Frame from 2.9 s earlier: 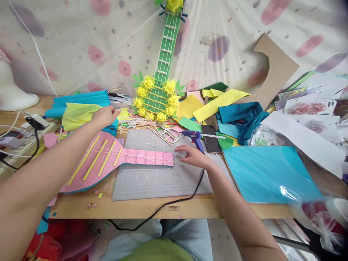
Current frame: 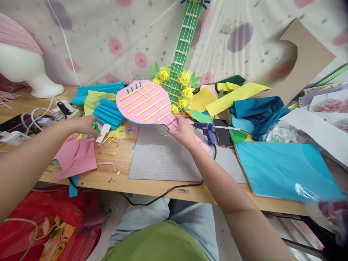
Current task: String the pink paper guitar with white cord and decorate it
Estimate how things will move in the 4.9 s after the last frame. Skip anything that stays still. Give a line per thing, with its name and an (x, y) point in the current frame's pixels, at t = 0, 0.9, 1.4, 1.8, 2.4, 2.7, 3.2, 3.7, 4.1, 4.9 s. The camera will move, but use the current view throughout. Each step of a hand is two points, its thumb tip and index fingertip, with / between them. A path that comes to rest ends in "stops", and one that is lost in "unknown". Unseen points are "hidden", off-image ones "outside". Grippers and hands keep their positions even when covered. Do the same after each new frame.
pink paper guitar: (155, 110) (154, 118) (130, 146) (122, 143) (122, 145) (116, 144) (111, 141) stops
white cord: (156, 105) (155, 113) (136, 138) (134, 134) (134, 134) (134, 134) (133, 134) (132, 136) (133, 137) (137, 136)
pink paper sheet: (75, 156) (82, 123) (90, 122) stops
left hand: (98, 137)/(98, 123) (91, 115)/(79, 100) (134, 105)/(128, 107) (158, 111)/(154, 118) (180, 149)/(179, 137) (170, 149)/(174, 138) (172, 147)/(170, 134) (169, 134)/(170, 133) (178, 144)/(178, 134) (179, 146)/(179, 136)
right hand: (169, 130)/(174, 118) (174, 138)/(176, 124) (160, 153)/(156, 139) (163, 141)/(161, 129) (183, 128)/(181, 128) (188, 129)/(186, 125) (180, 134)/(179, 133) (177, 137)/(177, 137) (177, 137)/(178, 136) (179, 140)/(180, 138)

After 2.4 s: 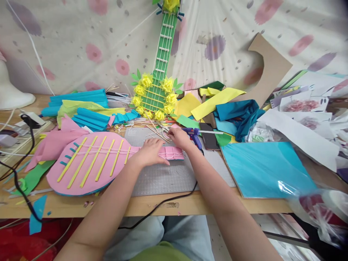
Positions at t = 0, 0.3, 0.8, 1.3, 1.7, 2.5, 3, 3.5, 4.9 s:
pink paper guitar: (101, 160) (94, 159) (88, 157) stops
left hand: (167, 158)/(165, 145) (157, 159)/(161, 146) (159, 156)/(157, 142) (155, 143)/(156, 142) (166, 153)/(165, 142) (167, 154)/(166, 144) (164, 150)/(166, 138) (165, 151)/(167, 139) (166, 153)/(168, 140)
right hand: (170, 135)/(168, 135) (175, 136)/(172, 132) (166, 142)/(165, 141) (164, 145)/(164, 145) (164, 145)/(165, 144) (166, 148)/(168, 145) (167, 147)/(169, 147) (170, 143)/(172, 146) (173, 153)/(174, 152)

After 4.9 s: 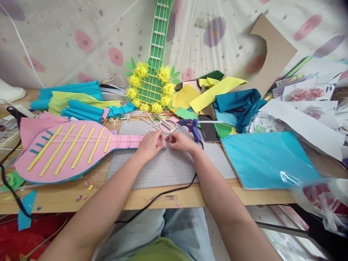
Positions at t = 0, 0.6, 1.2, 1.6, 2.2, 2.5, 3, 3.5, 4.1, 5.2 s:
left hand: (164, 146)/(165, 132) (163, 146)/(165, 133) (136, 119)/(127, 110) (160, 139)/(160, 125) (164, 145)/(163, 129) (164, 145)/(163, 125) (164, 143)/(160, 123) stops
right hand: (171, 146)/(171, 144) (172, 143)/(173, 142) (174, 137)/(170, 137) (175, 138)/(168, 141) (175, 139)/(168, 141) (175, 138)/(168, 141) (167, 136)/(160, 137) (164, 137)/(159, 137) (164, 135)/(161, 136) (167, 134)/(161, 135)

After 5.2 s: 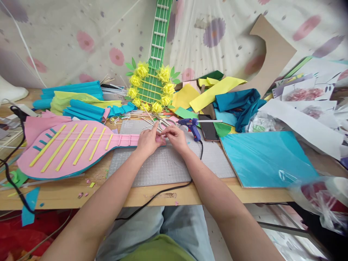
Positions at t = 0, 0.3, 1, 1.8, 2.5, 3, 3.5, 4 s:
left hand: (164, 143)/(159, 122) (164, 143)/(160, 123) (164, 144)/(162, 123) (163, 148)/(162, 125) (159, 137)/(163, 128) (160, 135)/(162, 123) (141, 129)/(143, 119) (139, 129)/(138, 119)
right hand: (167, 133)/(161, 134) (167, 133)/(164, 133) (168, 132)/(165, 132) (169, 133)/(166, 132) (174, 139)/(169, 140) (173, 139)/(167, 139) (174, 138)/(168, 138) (178, 134)/(172, 134)

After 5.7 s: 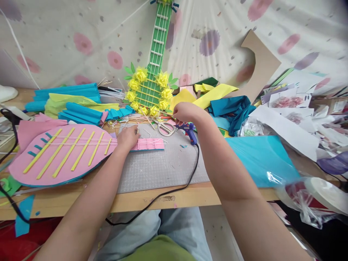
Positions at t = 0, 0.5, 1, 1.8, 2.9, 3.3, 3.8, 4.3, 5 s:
white-handled scissors: (163, 128) (163, 128) (163, 128) (163, 128) (161, 127) (162, 110) (170, 100) (168, 136) (167, 138)
long wooden skewer: (166, 115) (160, 120) (169, 112) (150, 157) (143, 109) (147, 125) (150, 120) (155, 125) (156, 128)
left hand: (139, 134)/(138, 126) (149, 124)/(151, 116) (154, 123)/(157, 120) (173, 146)/(168, 148) (138, 87)/(138, 98) (146, 127)/(140, 133) (150, 122)/(150, 125) (157, 127)/(158, 129) (158, 130)/(162, 131)
right hand: (175, 119)/(176, 124) (169, 124)/(169, 125) (181, 115)/(177, 116) (168, 138)/(167, 138) (165, 128)/(165, 126) (167, 110)/(165, 111) (164, 108)/(172, 107) (164, 139)/(171, 140) (162, 141)/(168, 140)

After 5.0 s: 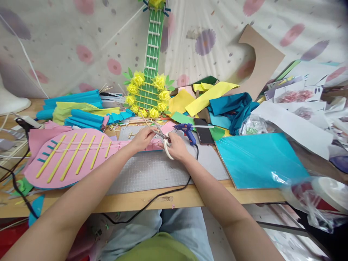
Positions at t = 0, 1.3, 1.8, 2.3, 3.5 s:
long wooden skewer: (154, 130) (152, 125) (157, 126) (157, 128) (158, 125)
left hand: (156, 132)/(159, 133) (160, 129)/(164, 133) (160, 127)/(162, 131) stops

